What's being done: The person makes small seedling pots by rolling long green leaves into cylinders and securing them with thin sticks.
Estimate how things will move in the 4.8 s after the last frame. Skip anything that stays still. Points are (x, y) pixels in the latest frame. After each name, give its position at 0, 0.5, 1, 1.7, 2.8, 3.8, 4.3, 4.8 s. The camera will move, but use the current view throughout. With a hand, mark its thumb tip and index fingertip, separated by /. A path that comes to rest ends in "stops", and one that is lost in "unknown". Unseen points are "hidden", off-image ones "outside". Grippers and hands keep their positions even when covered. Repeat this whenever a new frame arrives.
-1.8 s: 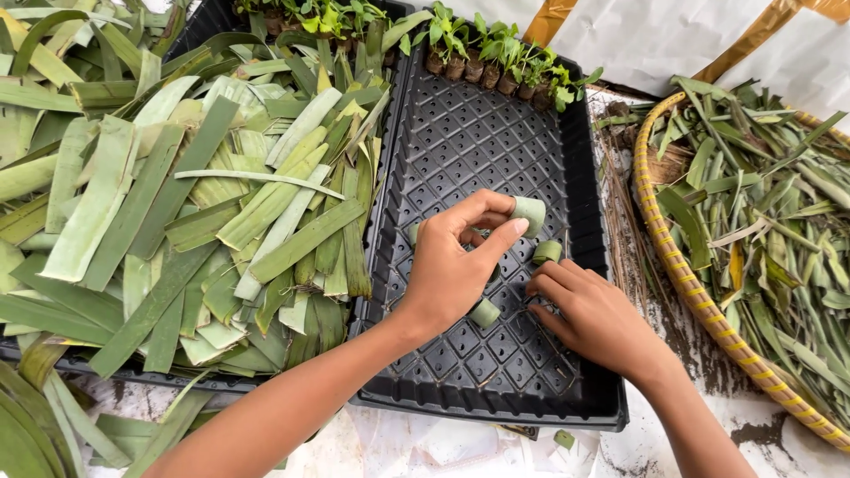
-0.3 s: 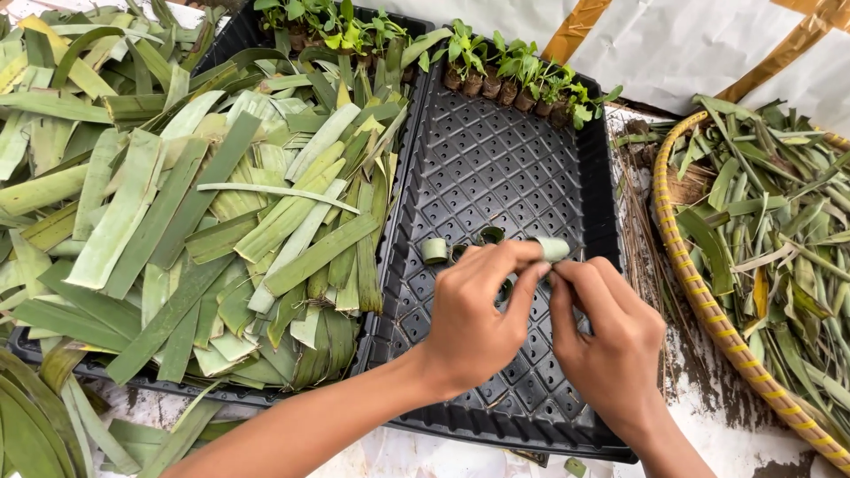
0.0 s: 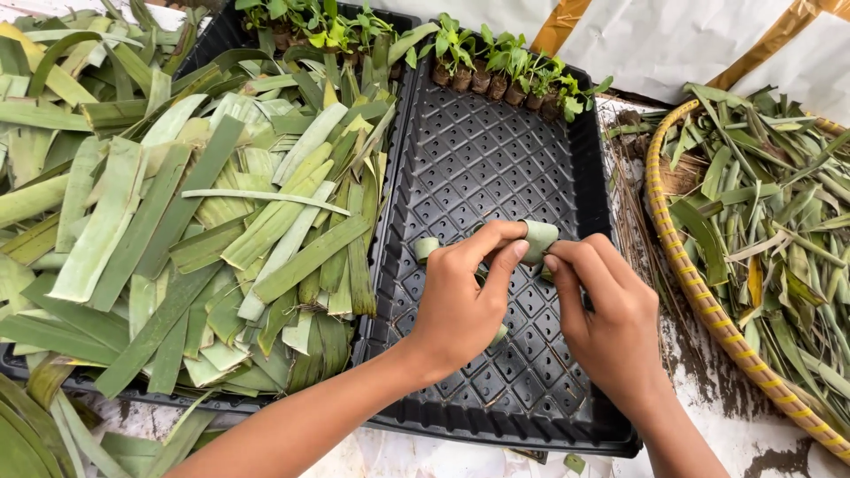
short thin stick: hidden (549, 258) (549, 259) (546, 263) hidden hidden (565, 265) hidden
left hand: (521, 244)/(531, 239) (529, 242)/(536, 257) (528, 242)/(539, 251) (524, 245)/(539, 257) (523, 251)/(534, 254) (534, 266)/(529, 271) (536, 255)/(543, 256) (539, 262)/(545, 257)
right hand: (559, 261)/(552, 262) (566, 264)/(561, 261) (565, 261)/(563, 265) (564, 262)/(554, 271) (543, 254)/(540, 261) (547, 262)/(550, 272) (578, 265)/(575, 276) (556, 263)/(557, 256)

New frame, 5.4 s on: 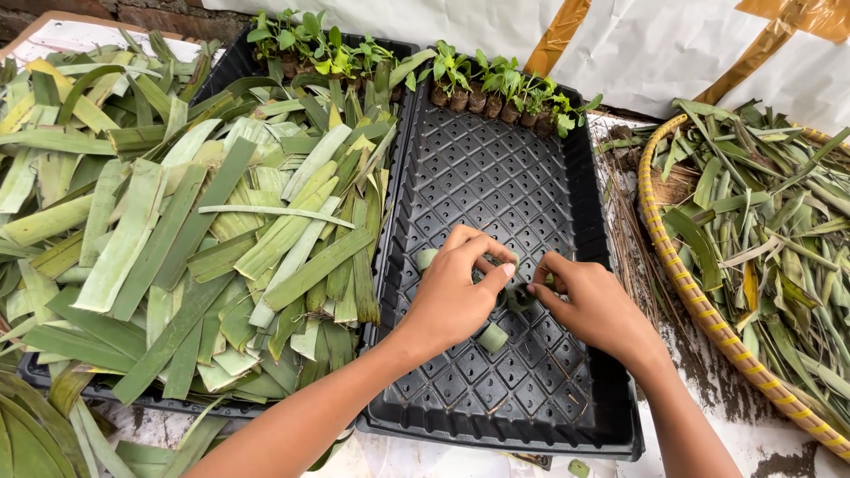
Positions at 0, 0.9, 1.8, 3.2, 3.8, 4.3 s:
green leaf strip: (317, 268) (317, 268) (294, 227) (538, 283) (516, 275) (521, 273)
left hand: (503, 265)/(514, 264) (481, 270)/(493, 288) (278, 255)/(296, 257) (532, 283)/(541, 284) (509, 263)/(527, 251) (504, 266)/(524, 258)
right hand: (542, 290)/(542, 289) (518, 286)/(526, 277) (356, 237)/(348, 206) (559, 275)/(557, 251) (508, 310)/(517, 278) (523, 290)/(533, 298)

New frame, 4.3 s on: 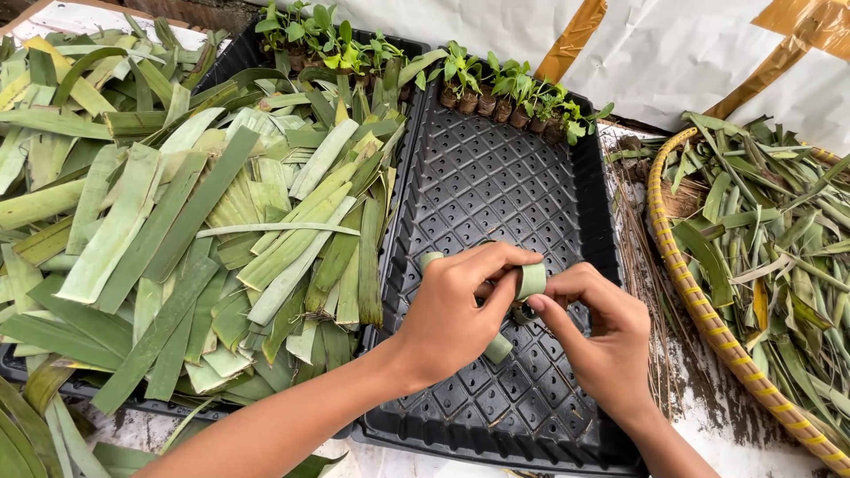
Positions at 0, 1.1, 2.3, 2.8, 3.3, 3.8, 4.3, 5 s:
green leaf strip: (530, 280) (565, 290) (546, 284) (547, 284) (537, 274) (542, 292) (543, 280) (534, 291)
left hand: (513, 272)/(535, 264) (554, 306)/(555, 297) (538, 297)/(540, 292) (534, 293)/(534, 282) (533, 290)/(531, 273) (538, 309)/(536, 304) (534, 297)/(535, 290) (527, 285)/(534, 288)
right hand: (532, 298)/(542, 307) (572, 305)/(573, 312) (557, 324)/(572, 325) (560, 317)/(558, 313) (559, 303)/(547, 300) (562, 317)/(552, 319) (556, 309)/(551, 312) (553, 308)/(547, 321)

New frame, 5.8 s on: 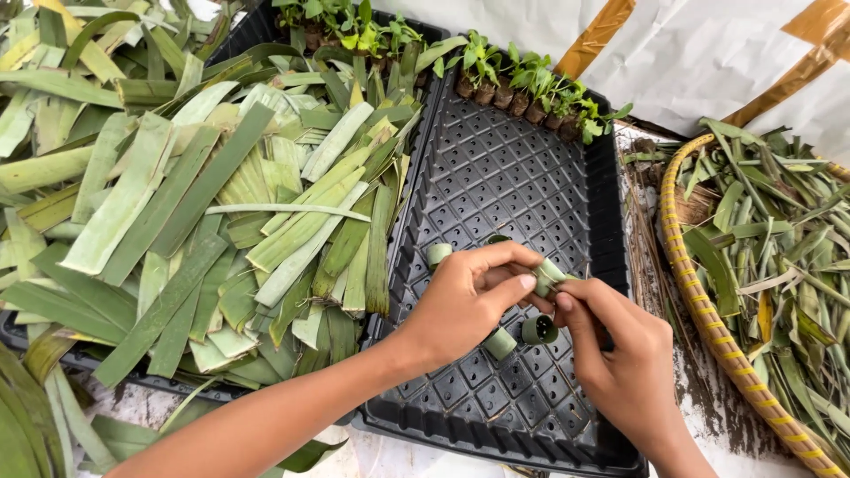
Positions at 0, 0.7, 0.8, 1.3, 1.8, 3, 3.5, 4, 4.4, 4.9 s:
green leaf strip: (549, 278) (540, 285) (543, 287) (542, 245) (536, 274) hidden hidden hidden hidden (385, 301)
long dark green leaf strip: (212, 178) (212, 178) (212, 178) (212, 178) (212, 178) (212, 178) (212, 178) (212, 178) (215, 167) (363, 149)
left hand: (534, 280)/(549, 275) (530, 294)/(519, 307) (530, 298)/(522, 309) (537, 262)/(540, 262) (531, 281)/(532, 276) (502, 290)/(500, 285) (466, 305)/(466, 296) (181, 239)/(164, 202) (187, 240)/(192, 216) (333, 225)/(335, 171)
right hand: (566, 301)/(555, 303) (552, 306)/(549, 315) (557, 307)/(552, 317) (569, 283)/(555, 286) (582, 278)/(573, 283) (556, 342)/(574, 335) (499, 332)/(521, 336) (308, 251)/(313, 226) (250, 123)/(254, 126) (426, 94)/(436, 93)

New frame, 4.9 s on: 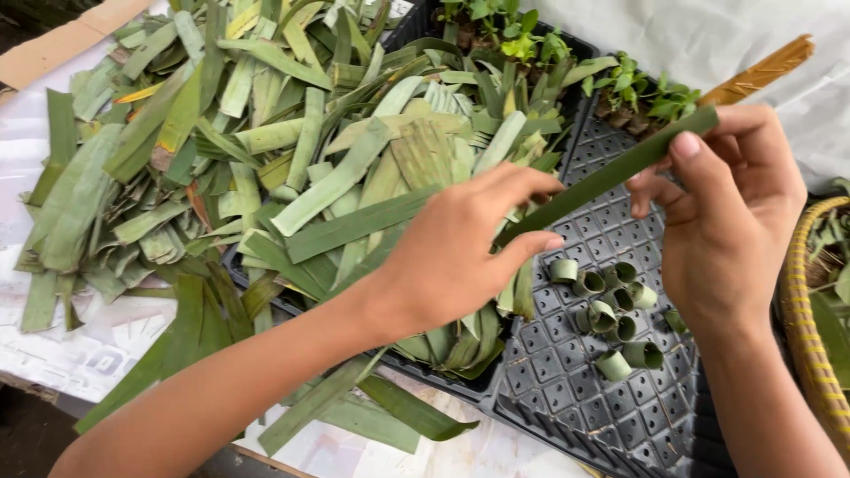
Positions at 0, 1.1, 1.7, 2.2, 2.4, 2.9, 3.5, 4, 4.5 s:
long dark green leaf strip: (604, 178) (756, 342) (729, 317) (732, 325) (742, 332) (783, 336) (734, 322) (701, 309) (696, 286)
left hand: (561, 240)/(559, 189) (734, 344)/(742, 338) (705, 300)/(717, 297) (712, 317)/(732, 307) (721, 328)/(735, 314) (775, 362)/(781, 346) (719, 330)/(721, 331) (688, 319)/(688, 319) (687, 297)/(681, 297)
right hand: (681, 140)/(695, 142) (803, 356)/(787, 317) (724, 335)/(733, 318) (731, 347)/(761, 340) (737, 344)/(747, 354) (761, 351)/(760, 351) (788, 335)/(789, 357) (761, 377)/(751, 376) outside

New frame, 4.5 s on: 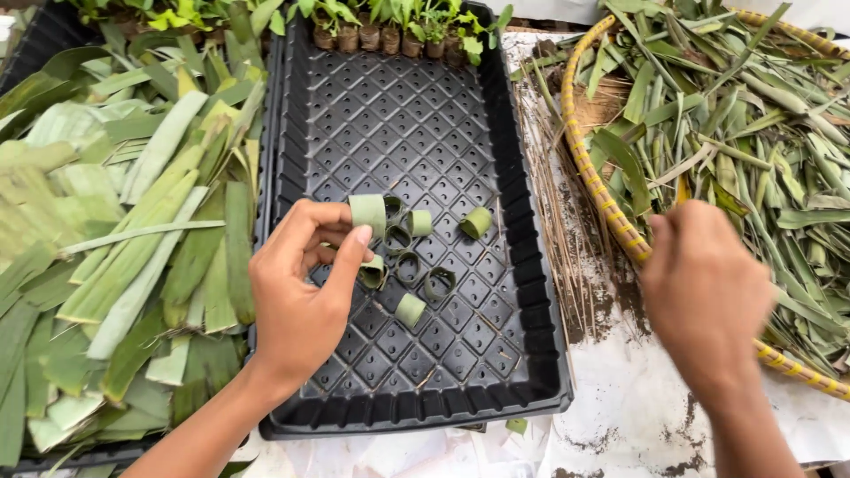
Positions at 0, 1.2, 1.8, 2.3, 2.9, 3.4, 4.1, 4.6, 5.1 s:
long dark green leaf strip: (367, 214) (261, 160) (294, 168) (316, 179) (376, 226) (372, 228) (372, 213) (370, 219) (382, 223)
long thin stick: hidden (427, 257) (428, 278) (429, 302) (448, 232) (464, 257) (488, 296) (501, 298) (509, 284)
left hand: (362, 231)/(362, 231) (257, 171)/(260, 173) (290, 170)/(294, 166) (314, 191)/(321, 188) (366, 228)/(371, 235) (366, 230)/(369, 233) (367, 224)/(375, 218) (368, 237)/(369, 237) (369, 232)/(382, 231)
right hand: (658, 213)/(664, 238) (565, 271)/(571, 274) (442, 277)/(437, 262) (441, 205)/(437, 205) (521, 183)/(664, 166) (413, 268)/(410, 261) (394, 238)/(370, 245) (408, 238)/(403, 245) (413, 241)/(405, 237)

